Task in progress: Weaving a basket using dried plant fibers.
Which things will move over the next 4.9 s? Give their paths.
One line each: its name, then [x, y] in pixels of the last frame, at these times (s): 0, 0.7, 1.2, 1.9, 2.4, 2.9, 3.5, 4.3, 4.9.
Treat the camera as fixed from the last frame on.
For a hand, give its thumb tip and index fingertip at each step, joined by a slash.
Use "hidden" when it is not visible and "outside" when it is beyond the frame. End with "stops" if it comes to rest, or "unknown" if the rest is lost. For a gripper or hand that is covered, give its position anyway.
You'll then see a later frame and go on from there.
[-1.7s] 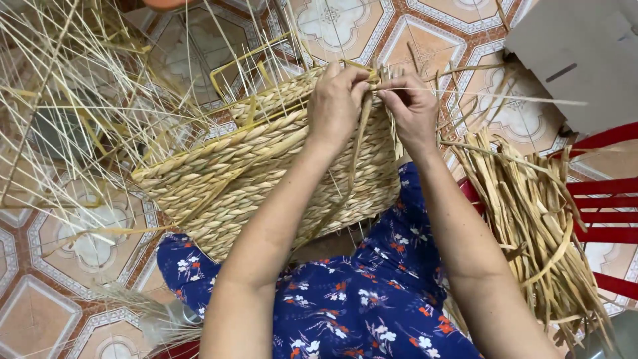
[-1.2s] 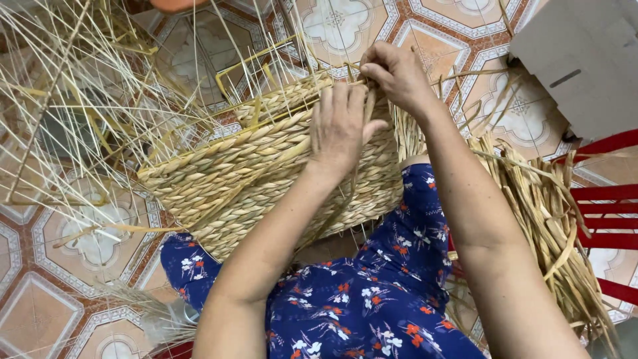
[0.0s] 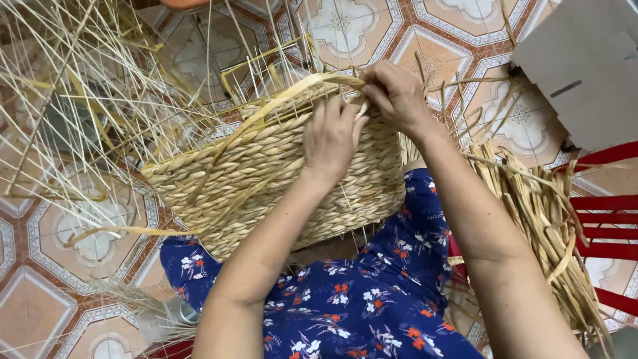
long dried fiber strand: [229, 207] [236, 202] [240, 197] [236, 174] [227, 182] [232, 150] [248, 159] [234, 180] [235, 174]
shorter dried fiber strand: [254, 117] [320, 140] [256, 147] [235, 144] [229, 114] [329, 144] [333, 140] [334, 146] [320, 118]
left hand: [365, 121]/[355, 111] [313, 87]/[292, 54] [366, 135]/[346, 105] [342, 107]/[328, 104] [323, 106]/[319, 97] [305, 108]/[304, 93] [294, 74]/[325, 90] [318, 120]/[311, 108] [320, 127]/[314, 127]
right hand: [364, 86]/[367, 78] [353, 86]/[351, 82] [360, 84]/[364, 79] [346, 94]/[352, 87] [349, 91]/[353, 84] [350, 88]/[353, 80] [346, 85]/[346, 80] [346, 92]/[349, 86] [353, 86]/[348, 89]

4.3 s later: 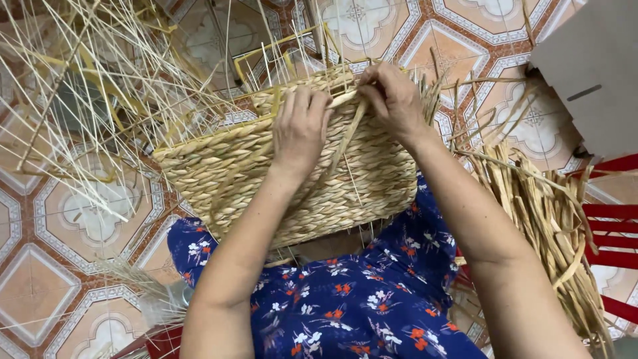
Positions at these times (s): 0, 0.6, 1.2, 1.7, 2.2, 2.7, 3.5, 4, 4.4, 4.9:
long dried fiber strand: [244, 168] [245, 162] [246, 161] [242, 170] [241, 173] [302, 100] [206, 128] [188, 166] [208, 160] [208, 160]
shorter dried fiber strand: [346, 140] [334, 111] [317, 125] [192, 101] [256, 174] [317, 100] [305, 124] [297, 152] [318, 108] [221, 131]
left hand: [332, 113]/[326, 100] [333, 120]/[327, 120] [356, 80]/[343, 78] [305, 113]/[287, 78] [340, 138]/[328, 110] [295, 100]/[284, 93] [246, 80]/[272, 57] [280, 141]/[268, 134] [309, 122]/[306, 112] [312, 116]/[307, 110]
right hand: [362, 85]/[366, 79] [370, 79]/[365, 82] [357, 88]/[361, 80] [348, 89]/[343, 85] [349, 85]/[356, 81] [333, 104]/[337, 95] [331, 89]/[334, 83] [332, 94]/[338, 86] [349, 80]/[344, 80] [326, 97]/[329, 92]

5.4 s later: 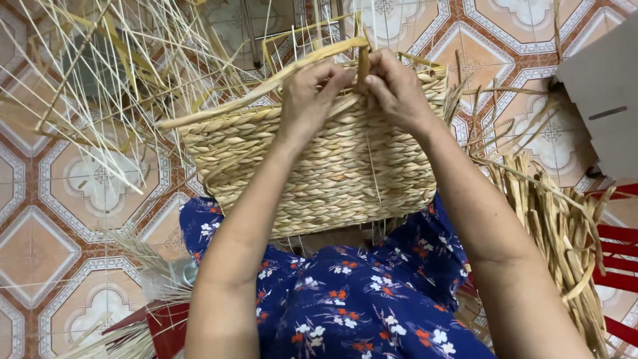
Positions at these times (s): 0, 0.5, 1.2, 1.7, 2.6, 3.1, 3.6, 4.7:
long dried fiber strand: [244, 160] [237, 173] [213, 142] [231, 109] [204, 139] [193, 146] [191, 142] [216, 161]
shorter dried fiber strand: [264, 88] [241, 109] [315, 101] [324, 103] [304, 132] [209, 166] [309, 88] [239, 113]
left hand: [350, 74]/[348, 85] [306, 112]/[296, 108] [304, 113]/[298, 100] [324, 68]/[325, 67] [287, 127]/[273, 112] [304, 114]/[304, 105] [298, 92]/[293, 90] [319, 124]/[316, 101]
right hand: [366, 76]/[364, 70] [348, 90]/[351, 85] [333, 107]/[332, 91] [347, 83]/[345, 77] [329, 89]/[334, 83] [325, 108]/[322, 96] [326, 103]/[328, 90] [328, 98]/[332, 92]

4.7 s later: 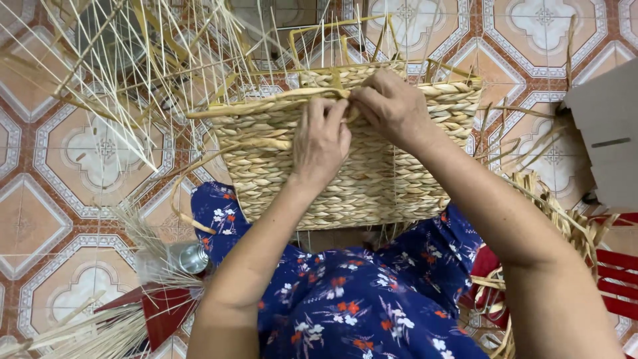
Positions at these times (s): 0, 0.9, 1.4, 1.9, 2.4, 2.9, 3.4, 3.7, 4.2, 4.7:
shorter dried fiber strand: [264, 103] [310, 123] [330, 126] [361, 96] [355, 89] [356, 89] hidden hidden hidden hidden
left hand: [342, 124]/[342, 100] [354, 111]/[350, 105] [350, 109]/[352, 100] [353, 114]/[349, 102] [328, 115]/[330, 102] [325, 119]/[328, 113] [324, 123]/[330, 112] [324, 110]/[315, 105] [327, 114]/[321, 109] [330, 104]/[321, 109]
right hand: [355, 98]/[360, 92] [357, 88]/[351, 86] [355, 100]/[348, 102] [371, 90]/[355, 89] [366, 88]/[360, 83] [366, 88]/[362, 87] [359, 93]/[351, 94] [353, 90]/[346, 93] [354, 91]/[343, 91] [348, 94]/[342, 93]

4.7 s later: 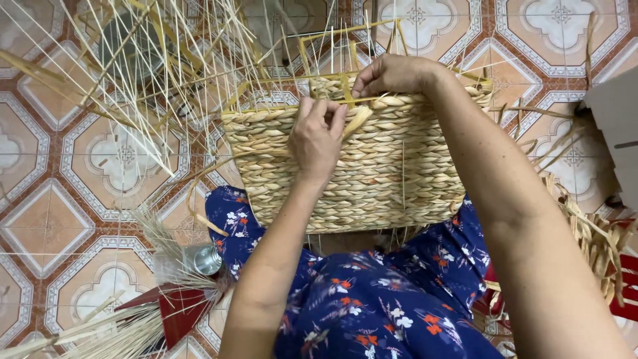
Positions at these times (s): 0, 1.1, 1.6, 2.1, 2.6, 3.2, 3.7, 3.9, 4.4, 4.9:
long dried fiber strand: [249, 153] [321, 152] [321, 152] [321, 152] [321, 152] [321, 152] [321, 152] [321, 152] [321, 152] [266, 147]
shorter dried fiber strand: hidden hidden [370, 149] [362, 132] [358, 125] [358, 130] [385, 135] [377, 105] [397, 73] hidden
left hand: [344, 109]/[335, 114] [325, 136]/[328, 131] [363, 107]/[359, 95] [358, 112]/[352, 99] [354, 110]/[353, 106] [361, 114]/[355, 105] [364, 109]/[356, 99] [366, 98]/[372, 97] [367, 96]/[373, 103] [367, 142]/[357, 112]
right hand: [361, 98]/[355, 98] [325, 165]/[325, 142] [386, 140]/[382, 139] [377, 130]/[372, 102] [370, 140]/[363, 112] [372, 113]/[377, 105] [371, 104]/[364, 105] [368, 71]/[368, 71] [430, 25]/[437, 19] unknown

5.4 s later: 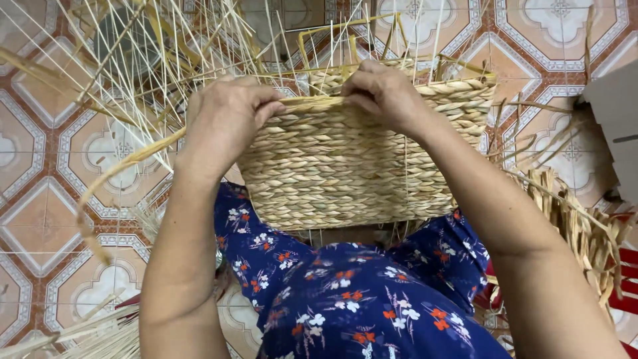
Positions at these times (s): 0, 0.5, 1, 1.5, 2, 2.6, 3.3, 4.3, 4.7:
long dried fiber strand: [164, 143] [294, 174] [510, 132] [486, 166] [455, 196] [376, 182] [368, 181] [354, 172] [353, 170]
left hand: [285, 112]/[276, 102] [311, 103]/[309, 96] [351, 112]/[333, 102] [342, 115]/[336, 110] [344, 108]/[342, 109] [350, 108]/[342, 113] [340, 121]/[337, 115] [345, 114]/[339, 112] [338, 104]/[339, 107]
right hand: [347, 103]/[348, 94] [347, 140]/[346, 128] [570, 127]/[547, 127] [564, 114]/[534, 103] [560, 112]/[558, 108] [375, 137]/[367, 117] [387, 123]/[380, 108] [369, 130]/[362, 107] [363, 133]/[350, 110]

